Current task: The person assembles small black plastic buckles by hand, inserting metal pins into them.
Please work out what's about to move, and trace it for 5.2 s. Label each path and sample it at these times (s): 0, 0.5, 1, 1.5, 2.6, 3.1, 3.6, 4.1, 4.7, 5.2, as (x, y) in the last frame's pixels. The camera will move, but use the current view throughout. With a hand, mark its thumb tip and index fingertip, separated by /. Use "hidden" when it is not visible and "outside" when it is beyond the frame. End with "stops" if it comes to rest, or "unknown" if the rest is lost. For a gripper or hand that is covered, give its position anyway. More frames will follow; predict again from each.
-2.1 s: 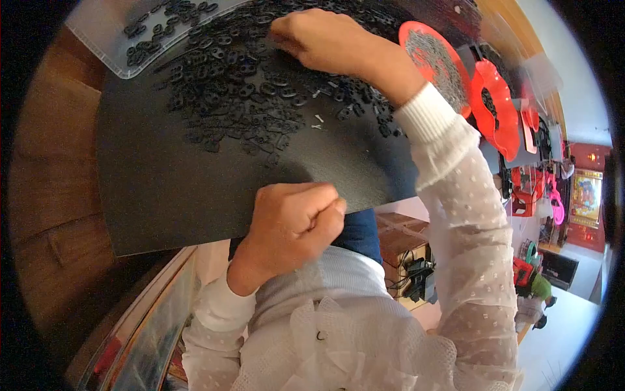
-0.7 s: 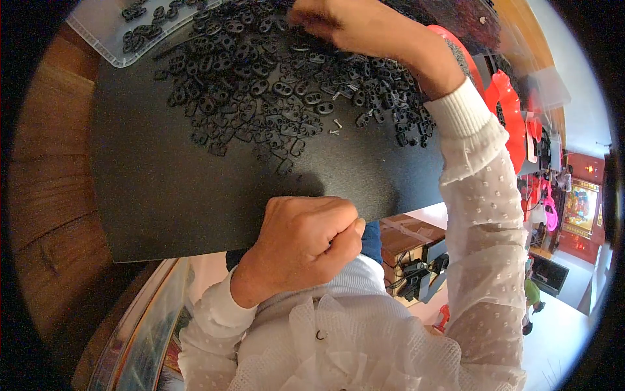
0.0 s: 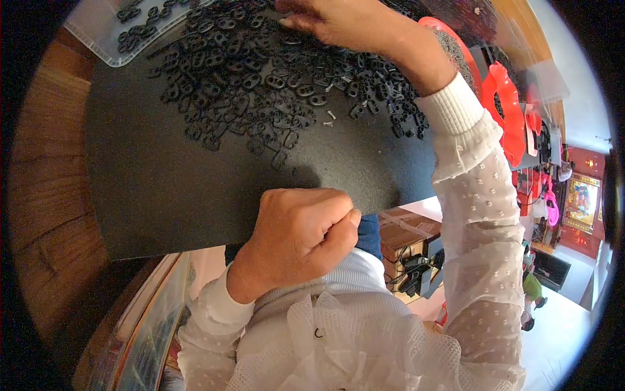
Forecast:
black oval buckle shell: (317, 100) (317, 100) (317, 100) (317, 100) (317, 100) (317, 100) (317, 100) (317, 100) (328, 101) (349, 116)
left hand: (353, 217)/(327, 228) (355, 217)/(326, 228) (352, 210)/(325, 224) (350, 210)/(325, 222) (349, 201)/(321, 219) (348, 202)/(320, 221) (352, 198)/(327, 216) (349, 197)/(319, 213) (349, 196)/(320, 212) (349, 182)/(330, 200)
right hand: (295, 18)/(295, 9) (322, 35)/(313, 21) (293, 33)/(288, 19) (325, 38)/(312, 22) (304, 29)/(294, 16) (303, 26)/(300, 18) (296, 30)/(299, 25) (306, 30)/(306, 23) (342, 103)/(339, 89) (357, 121)/(360, 108)

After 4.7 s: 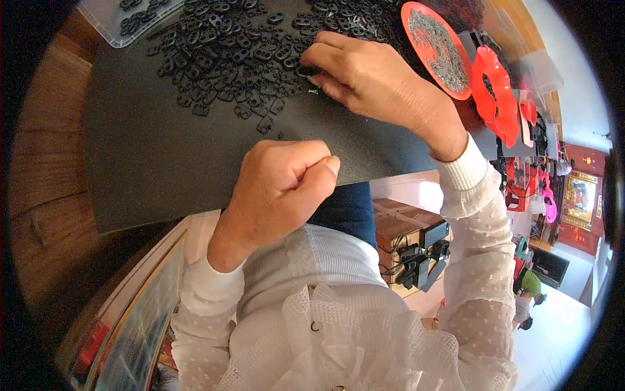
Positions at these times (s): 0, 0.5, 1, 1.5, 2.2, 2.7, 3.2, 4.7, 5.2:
black oval buckle shell: (308, 70) (323, 77) (289, 125) (305, 133) (316, 135) (311, 144) (323, 143) (337, 95) (337, 95)
black buckle insert: hidden hidden hidden hidden hidden hidden hidden (322, 144) (328, 217)
left hand: (331, 161)/(302, 180) (330, 147)/(312, 168) (290, 132)/(301, 145) (301, 138)/(316, 151) (308, 145)/(311, 163) (301, 140)/(305, 173) (316, 159)/(308, 170) (319, 147)/(307, 169) (312, 204)/(302, 236)
right hand: (324, 77)/(321, 64) (338, 89)/(340, 78) (322, 155)/(311, 122) (334, 143)/(324, 130) (326, 143)/(326, 135) (329, 148)/(328, 143) (329, 148)/(328, 145) (340, 165)/(336, 148) (344, 219)/(349, 211)

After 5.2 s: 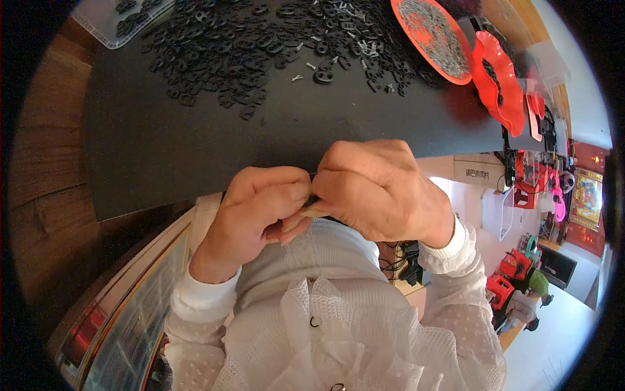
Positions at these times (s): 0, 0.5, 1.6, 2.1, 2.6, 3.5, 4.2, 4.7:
black buckle insert: (311, 198) (306, 167) (308, 150) (308, 150) (308, 146) (306, 135) (291, 120) (293, 124)
left hand: (295, 185)/(285, 218) (298, 177)/(288, 185) (298, 152)/(277, 164) (297, 153)/(279, 164) (299, 149)/(276, 163) (297, 143)/(274, 157) (284, 132)/(287, 148) (286, 130)/(286, 152)
right hand: (329, 202)/(333, 192) (327, 182)/(337, 173) (349, 44)/(341, 31) (323, 49)/(323, 39) (309, 56)/(316, 50) (315, 47)/(314, 43) (308, 103)/(319, 111) (305, 103)/(313, 119)

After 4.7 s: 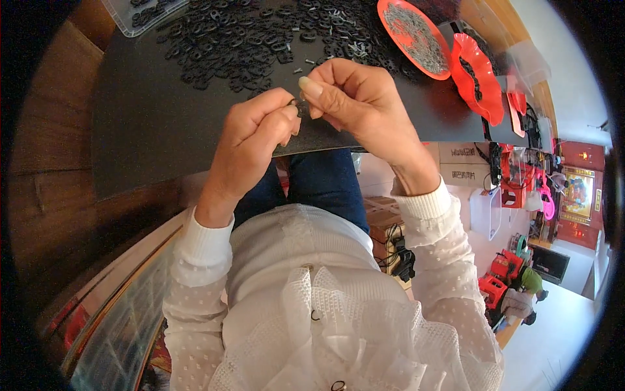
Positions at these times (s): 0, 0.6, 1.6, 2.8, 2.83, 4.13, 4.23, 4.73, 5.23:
black buckle insert: (295, 106) (296, 109) (296, 110) (309, 122) (311, 123) (305, 124) (306, 125) (301, 124) (302, 121)
small metal spring: (302, 96) (301, 103) hidden (318, 117) (319, 117) (314, 119) (316, 118) (309, 117) (310, 115)
left hand: (289, 111)/(287, 131) (288, 114)/(288, 132) (288, 111)/(289, 127) (301, 124)/(289, 135) (301, 125)/(290, 136) (298, 127)/(285, 138) stops
right hand: (307, 85)/(312, 101) (305, 92)/(315, 107) (296, 100)/(313, 113) (261, 10)/(259, 2) (264, 10)/(260, 2) outside outside (297, 1)/outside (289, 3)/outside

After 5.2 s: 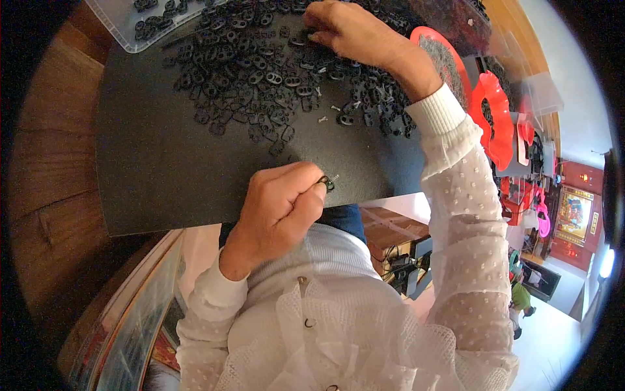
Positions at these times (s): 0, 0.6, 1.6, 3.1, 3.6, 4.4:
black buckle insert: (326, 183) (323, 181) (309, 181) (288, 178) (308, 184) (318, 174)
small metal spring: (335, 177) (331, 173) (317, 175) (296, 168) (316, 177) hidden
black oval buckle shell: hidden (343, 137) (335, 165) hidden (330, 171) (331, 170)
left hand: (319, 188)/(309, 194) (314, 185)/(316, 193) (301, 178)/(303, 195) (270, 175)/(290, 185) (296, 180)/(296, 199) (313, 178)/(305, 199)
right hand: (320, 30)/(323, 24) (351, 134)/(335, 129) (336, 155)/(342, 177) (307, 176)/(309, 170) (327, 154)/(344, 180) (327, 158)/(346, 179)

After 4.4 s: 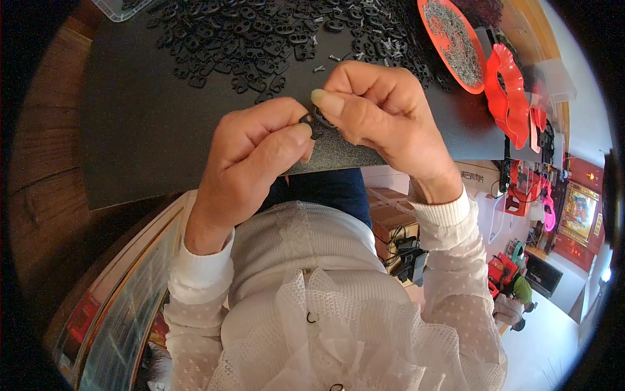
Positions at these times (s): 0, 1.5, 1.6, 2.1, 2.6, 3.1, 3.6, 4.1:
black buckle insert: (309, 124) (322, 134) (322, 135) (318, 144) (323, 144) (319, 149) (318, 147) hidden
black oval buckle shell: (323, 116) (329, 139) (329, 140) (325, 148) (329, 150) (323, 152) (323, 151) hidden
left hand: (302, 128)/(293, 155) (306, 120)/(301, 148) (304, 122)/(298, 150) (304, 131)/(287, 155) (307, 135)/(295, 158) (305, 136)/(287, 156) (303, 137)/(285, 154) (310, 138)/(291, 160)
right hand: (317, 99)/(342, 129) (322, 159)/(338, 123) (322, 162)/(333, 121) (319, 169)/(334, 128) (318, 173)/(349, 141) (310, 174)/(341, 144) (316, 169)/(342, 146) (344, 148)/(354, 148)

